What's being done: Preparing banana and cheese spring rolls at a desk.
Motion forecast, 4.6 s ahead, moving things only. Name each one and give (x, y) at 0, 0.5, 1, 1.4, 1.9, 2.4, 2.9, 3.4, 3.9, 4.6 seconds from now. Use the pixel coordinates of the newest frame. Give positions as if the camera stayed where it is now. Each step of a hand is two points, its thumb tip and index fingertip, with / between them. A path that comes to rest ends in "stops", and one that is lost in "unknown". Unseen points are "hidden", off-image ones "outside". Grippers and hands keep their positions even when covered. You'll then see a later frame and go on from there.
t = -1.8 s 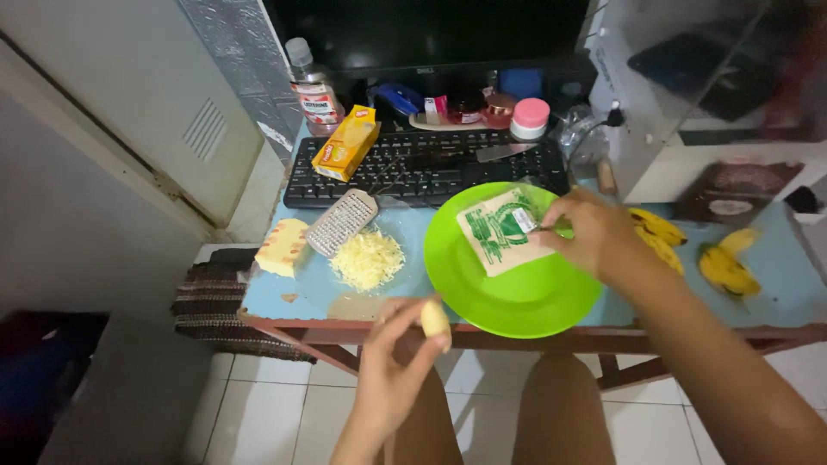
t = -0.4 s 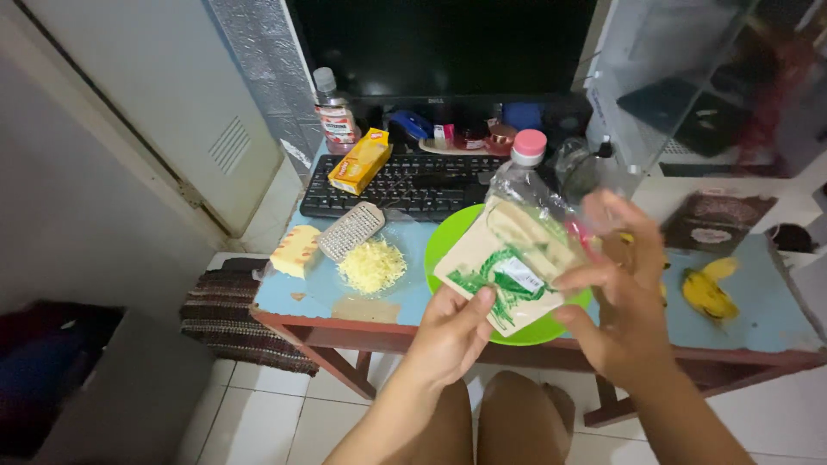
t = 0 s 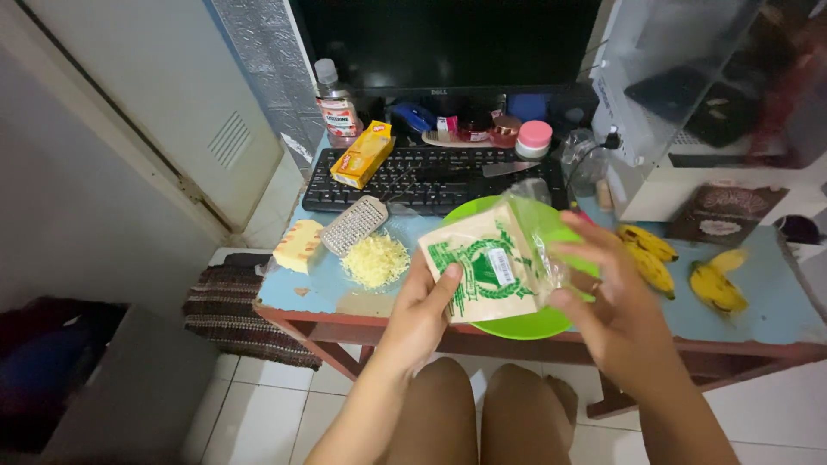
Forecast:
green-printed pack of spring roll wrappers: (488, 265) (529, 282) (718, 388) (743, 398) (701, 375) (713, 390) (638, 391) (601, 379) stops
pink and yellow scissors: (579, 217) (579, 217) (579, 217) (579, 217) (772, 247) (700, 241) (550, 407) (564, 392) (590, 382) (604, 382)
left hand: (455, 265)/(456, 231) (501, 293)/(456, 235) (604, 266)/(599, 260) (588, 198)/(593, 178) (610, 218)/(586, 202) (562, 203)/(547, 227) (461, 431)/(482, 393) (481, 427)/(495, 369) (488, 407)/(501, 364) (490, 398)/(495, 373)
right hand: (556, 294)/(560, 267) (543, 345)/(592, 263) (736, 397)/(745, 363) (751, 408)/(779, 393) (704, 385)/(741, 372) (710, 393)/(746, 375) (641, 402)/(660, 374) (601, 400)/(623, 367) (589, 406)/(611, 365) (602, 405)/(618, 368)

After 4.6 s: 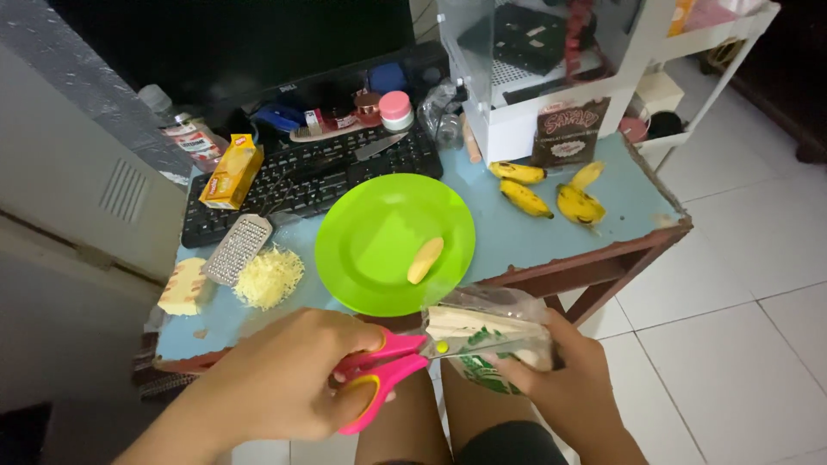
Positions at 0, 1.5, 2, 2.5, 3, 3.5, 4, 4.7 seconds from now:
green-printed pack of spring roll wrappers: (488, 336) (547, 320) (573, 309) (501, 253) (321, 158) (366, 147) stops
pink and yellow scissors: (426, 350) (451, 166) (482, 165) (390, 151) stops
left hand: (366, 393)/(371, 364) (455, 189)/(432, 207) (493, 178)/(483, 190) (437, 258)/(444, 240) (296, 139)/(292, 118) (384, 111)/(391, 112) (375, 121)/(371, 110) (341, 172)/(346, 169)
right hand: (496, 359)/(506, 319) (543, 329)/(558, 296) (556, 334)/(596, 288) (473, 287)/(517, 235) (386, 174)/(384, 150) (385, 162)/(375, 143) (390, 159)/(390, 153) (394, 172)/(390, 162)

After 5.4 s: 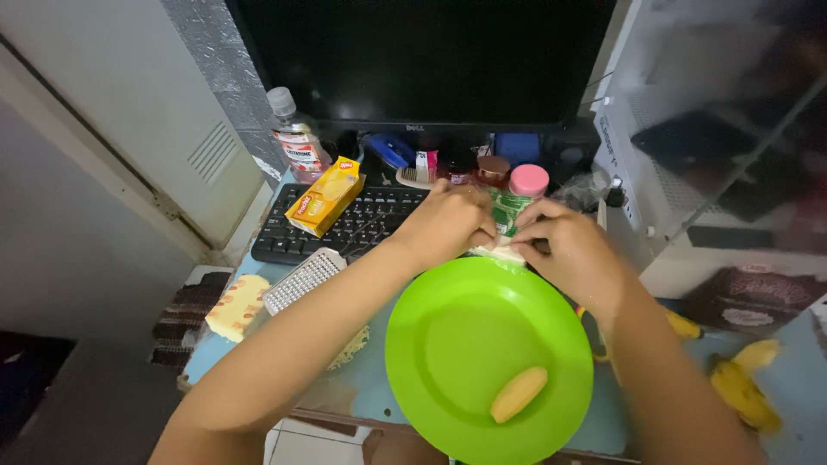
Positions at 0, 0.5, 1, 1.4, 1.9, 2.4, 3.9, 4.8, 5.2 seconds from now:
green-printed pack of spring roll wrappers: (505, 226) (508, 223) (509, 222) (508, 221) (511, 222) (516, 217) (469, 293) stops
left hand: (486, 245)/(488, 242) (487, 245)/(489, 240) (488, 239)/(490, 239) (490, 243)/(488, 244) (489, 246)/(494, 241) (501, 254)/(500, 243) outside outside outside
right hand: (520, 250)/(514, 239) (522, 249)/(518, 240) (525, 251)/(522, 235) (530, 243)/(523, 234) (534, 235)/(526, 229) (546, 203)/(544, 188) outside outside outside

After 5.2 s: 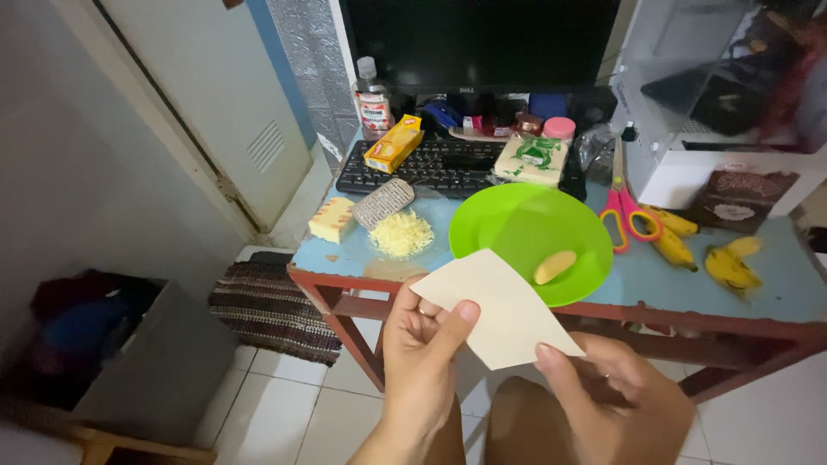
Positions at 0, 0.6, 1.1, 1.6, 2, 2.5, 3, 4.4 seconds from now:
single square spring roll wrapper: (498, 307) (489, 340) (508, 325) (517, 369) (517, 371) (535, 370) (546, 414) (525, 436)
left hand: (468, 304)/(458, 280) (465, 318)/(470, 306) (451, 319)/(462, 313) (470, 347)/(481, 339) (467, 348)/(475, 338) (485, 364)/(486, 353) (516, 404)/(506, 393) (532, 445)/(520, 453)
right hand: (544, 355)/(554, 335) (557, 432)/(551, 386) (567, 347)/(568, 336) (548, 373)/(556, 366) (556, 375)/(560, 372) (568, 373)/(565, 361) (559, 399)/(599, 361) (575, 454)/(563, 439)

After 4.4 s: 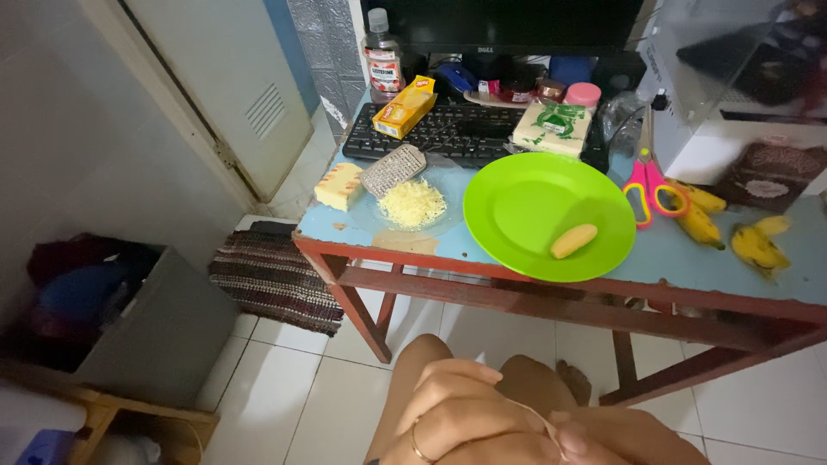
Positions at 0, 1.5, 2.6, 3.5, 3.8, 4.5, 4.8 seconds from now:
green-printed pack of spring roll wrappers: (553, 128) (553, 128) (551, 135) (551, 137) (552, 137) (537, 136) (537, 136)
single square spring roll wrapper: (536, 418) (552, 382) (505, 225) stops
left hand: (560, 435)/(549, 444) (526, 350)/(524, 345) (536, 157)/(540, 149) (539, 145)/(544, 142) (539, 144)/(546, 142) (527, 187)/(533, 178) (509, 184)/(513, 163)

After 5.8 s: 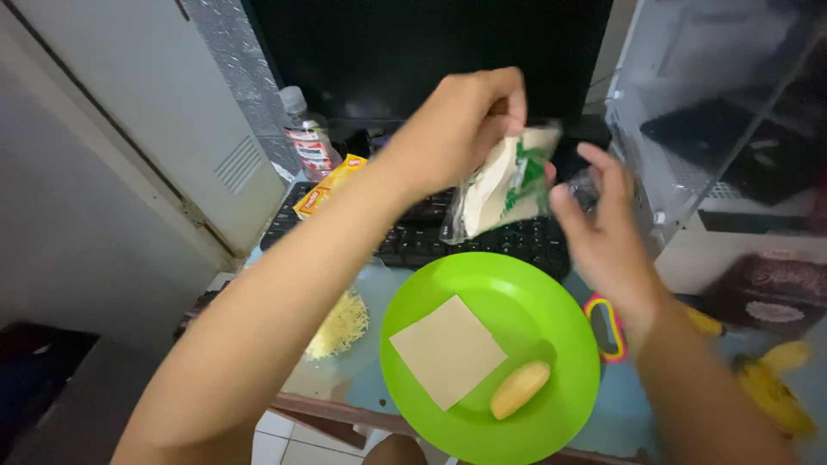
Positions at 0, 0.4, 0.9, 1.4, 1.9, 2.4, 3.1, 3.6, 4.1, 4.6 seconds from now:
green-printed pack of spring roll wrappers: (504, 185) (496, 248) (529, 200) (521, 205) (521, 208) (522, 209) (522, 209) (527, 208) stops
left hand: (505, 116)/(500, 108) (535, 180)/(534, 172) (492, 211)/(483, 183) (463, 206)/(478, 184) (460, 208)/(476, 187) (461, 209)/(478, 190) (464, 212)/(477, 191) (466, 211)/(479, 188) (467, 211)/(481, 186) (461, 206)/(468, 181)
right hand: (550, 203)/(571, 158) (529, 255)/(512, 229) (550, 215)/(539, 184) (572, 202)/(545, 174) (573, 201)/(542, 177) (577, 201)/(542, 184) (581, 199)/(540, 179) (585, 199)/(546, 173) (585, 195)/(546, 173) (553, 206)/(555, 170)

